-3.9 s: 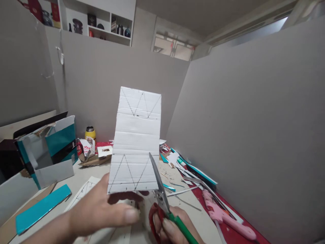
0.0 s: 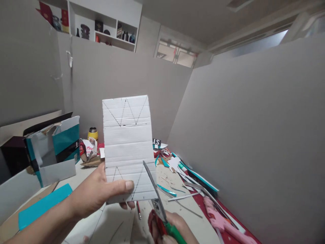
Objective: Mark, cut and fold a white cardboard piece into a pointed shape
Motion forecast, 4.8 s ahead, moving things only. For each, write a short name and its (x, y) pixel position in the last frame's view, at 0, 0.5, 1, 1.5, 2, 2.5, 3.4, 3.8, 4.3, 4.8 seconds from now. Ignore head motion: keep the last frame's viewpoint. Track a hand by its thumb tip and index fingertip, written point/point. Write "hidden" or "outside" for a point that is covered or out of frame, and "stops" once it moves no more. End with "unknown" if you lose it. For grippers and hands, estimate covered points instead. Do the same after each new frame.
white cardboard piece with zigzag marks: (129, 148) (100, 135) (105, 143) (107, 146) (104, 145) (103, 146) (103, 148) (103, 148) (103, 149) (102, 153)
scissors with green and red handles: (160, 209) (156, 209) (152, 210) (152, 209) (153, 209) (154, 209) (153, 209) (153, 210) stops
left hand: (137, 185)/(142, 179) (120, 158)/(123, 151) (132, 166)/(127, 154) (131, 172)/(129, 158) (134, 175)/(132, 161) (134, 175)/(129, 161) (135, 177)/(132, 164) (134, 175)/(131, 162) (133, 176)/(130, 162) (128, 172)/(121, 155)

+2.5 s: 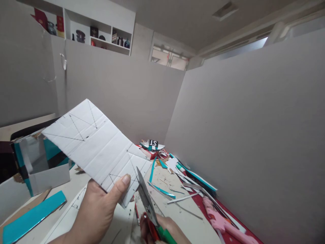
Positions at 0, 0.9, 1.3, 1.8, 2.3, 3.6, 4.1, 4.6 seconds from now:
white cardboard piece with zigzag marks: (96, 148) (97, 149) (97, 150) (97, 151) (95, 155) (94, 157) (100, 160) (101, 160)
left hand: (129, 177)/(125, 163) (130, 179)/(128, 165) (129, 177)/(126, 164) (128, 177)/(126, 164) (123, 174)/(116, 157) (121, 174)/(111, 158) (125, 177)/(114, 163) (119, 169)/(109, 155)
right hand: (156, 242)/(145, 239) (155, 240)/(149, 238) (153, 241)/(151, 243) (152, 239)/outside (150, 242)/outside (149, 240)/outside (150, 238)/outside (153, 243)/outside

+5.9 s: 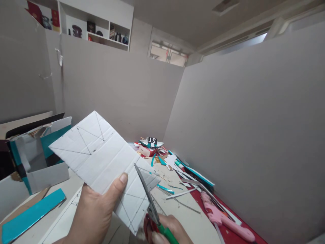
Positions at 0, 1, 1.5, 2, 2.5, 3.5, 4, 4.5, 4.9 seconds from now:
white cardboard piece with zigzag marks: (104, 165) (106, 167) (114, 173) (109, 169) (133, 180) (108, 154) (115, 160) (130, 173) (141, 177)
scissors with green and red handles: (153, 211) (155, 214) (161, 226) (157, 209) (182, 225) (181, 170) (177, 169) (179, 186) (178, 187)
triangular teal and white cardboard offcut: (149, 181) (151, 181) (155, 183) (146, 173) (164, 208) (165, 175) hidden hidden hidden
left hand: (126, 176)/(115, 159) (127, 176)/(115, 157) (130, 174)/(122, 160) (113, 164)/(120, 156) (143, 187)/(149, 176) (126, 162)/(118, 147) (129, 165)/(122, 152) (144, 186)/(149, 179) (149, 194)/(153, 187)
right hand: (152, 234)/(155, 242) (154, 237)/(157, 241) (150, 237)/(152, 236) (147, 230)/(150, 224) (159, 191)/(159, 235) (166, 170)/(171, 174) (164, 169)/(168, 172) (157, 192)/(157, 194) (157, 191)/(157, 200)

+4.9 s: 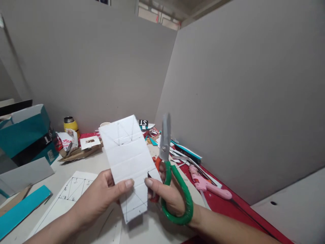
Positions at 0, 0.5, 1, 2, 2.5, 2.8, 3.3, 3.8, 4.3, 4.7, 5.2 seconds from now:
white cardboard piece with zigzag marks: (128, 165) (116, 134) (65, 100) (88, 112) (99, 119) (101, 122) stops
scissors with green and red handles: (167, 169) (187, 158) (144, 178) (139, 184) (138, 186) stops
left hand: (136, 182)/(141, 173) (128, 174)/(130, 172) (85, 146)/(88, 140) (98, 153)/(100, 152) (105, 158)/(109, 150) (107, 159)/(112, 148) (107, 159)/(112, 149) (108, 159)/(112, 149) (108, 159)/(112, 148) (108, 160)/(113, 149) (109, 160)/(112, 151)
right hand: (145, 177)/(146, 185) (166, 158)/(162, 162) (140, 205)/(137, 195) (136, 211)/(138, 202) (143, 215)/(139, 207) (138, 216)/(140, 208) (140, 215)/(141, 209) (138, 215)/(143, 210) (138, 213)/(143, 209) (140, 213)/(141, 209) (138, 212)/(139, 212)

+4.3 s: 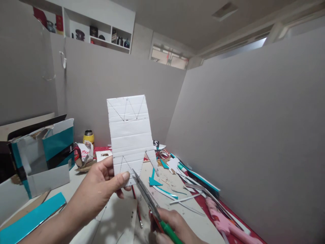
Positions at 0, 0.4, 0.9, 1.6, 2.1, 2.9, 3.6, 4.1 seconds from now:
white cardboard piece with zigzag marks: (131, 140) (131, 140) (130, 140) (134, 143) (133, 142) (135, 147) (137, 148) (138, 148)
scissors with green and red handles: (154, 208) (154, 209) (154, 208) (155, 209) (155, 209) (155, 212) (157, 214) (158, 214)
left hand: (133, 172)/(135, 163) (134, 173)/(135, 164) (135, 173)/(135, 166) (137, 177)/(139, 169) (133, 172)/(137, 167) (134, 171)/(138, 175) (133, 174)/(126, 188) (131, 174)/(124, 189)
right hand: (156, 234)/(158, 235) (157, 235)/(156, 234) (156, 233)/(154, 238) (156, 235)/(154, 234) (156, 236)/(160, 238) (156, 239)/(157, 240) (158, 238)/(163, 240) (158, 240)/(166, 241)

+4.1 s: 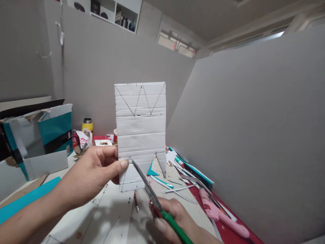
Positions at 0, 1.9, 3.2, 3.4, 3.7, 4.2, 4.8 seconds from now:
white cardboard piece with zigzag marks: (141, 135) (143, 138) (105, 116) (105, 115) (101, 113) (103, 115) (105, 117)
left hand: (133, 161)/(125, 176) (137, 170)/(130, 181) (125, 150)/(121, 159) (127, 151)/(121, 161) (128, 153)/(125, 160) (129, 153)/(125, 164) (129, 153)/(125, 163)
right hand: (155, 224)/(162, 225) (156, 226)/(159, 226) (154, 231)/(150, 222) (155, 230)/(151, 222) (153, 229)/(152, 222) (155, 229)/(153, 223) (153, 225)/(157, 223)

